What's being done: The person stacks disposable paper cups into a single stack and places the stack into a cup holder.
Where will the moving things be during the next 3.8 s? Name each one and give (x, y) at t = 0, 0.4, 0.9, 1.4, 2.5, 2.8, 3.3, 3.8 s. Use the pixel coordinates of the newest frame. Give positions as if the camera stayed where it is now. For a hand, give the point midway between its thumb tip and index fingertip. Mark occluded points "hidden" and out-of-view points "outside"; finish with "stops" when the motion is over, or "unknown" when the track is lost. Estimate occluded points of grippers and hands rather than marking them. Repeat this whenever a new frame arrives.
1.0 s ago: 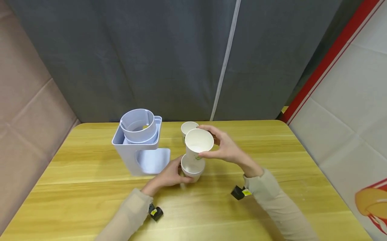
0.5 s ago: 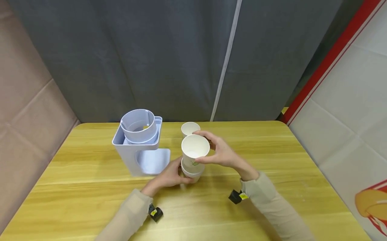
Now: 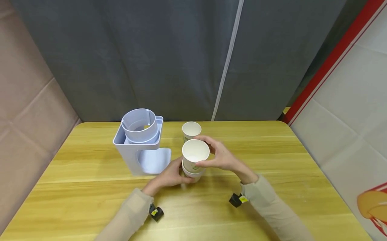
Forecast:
white paper cup with green print: (195, 155) (195, 158) (195, 159) (194, 162) stops
right hand: (194, 153) (194, 156) (194, 157) (193, 161) (196, 158) (201, 149) (205, 139) (203, 131)

